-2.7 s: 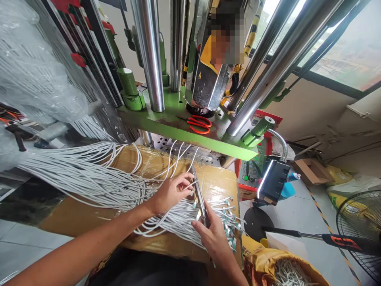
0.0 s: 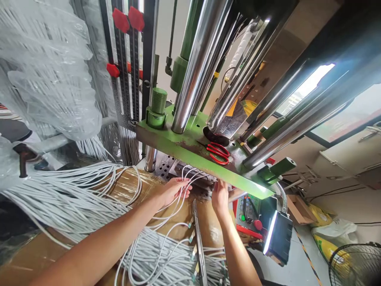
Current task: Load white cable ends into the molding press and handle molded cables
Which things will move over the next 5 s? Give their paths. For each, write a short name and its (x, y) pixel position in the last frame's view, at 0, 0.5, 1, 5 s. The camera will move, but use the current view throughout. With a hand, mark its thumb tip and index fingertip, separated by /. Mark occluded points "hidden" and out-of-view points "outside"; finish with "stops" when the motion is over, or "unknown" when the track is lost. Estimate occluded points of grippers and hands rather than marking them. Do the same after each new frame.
metal cable fixture bar: (198, 242) (198, 242) (198, 242) (197, 177)
metal cable fixture bar: (207, 180) (198, 177) (214, 223) (212, 221)
bunch of white cables with molded ends: (185, 182) (176, 179) (186, 225) hidden
bunch of white cables with metal plugs: (173, 241) (173, 241) (173, 241) (181, 200)
left hand: (192, 181)/(191, 183) (184, 171)/(186, 178) (197, 215)/(194, 222) (185, 171)/(183, 166)
right hand: (217, 192)/(214, 188) (201, 182)/(203, 184) (221, 236)/(215, 243) (209, 182)/(211, 179)

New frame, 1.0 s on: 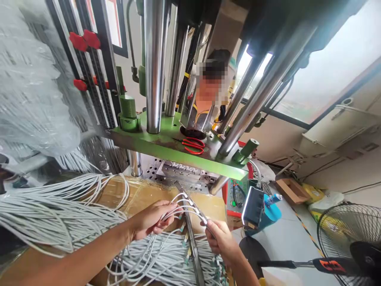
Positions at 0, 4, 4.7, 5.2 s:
metal cable fixture bar: (193, 249) (186, 174) hidden hidden
bunch of white cables with metal plugs: (166, 249) (174, 199) (173, 190) (171, 192)
left hand: (180, 203)/(181, 212) (170, 169)/(168, 164) (168, 155)/(168, 157) (177, 170)/(179, 169)
right hand: (208, 219)/(204, 227) (195, 175)/(198, 173) unknown

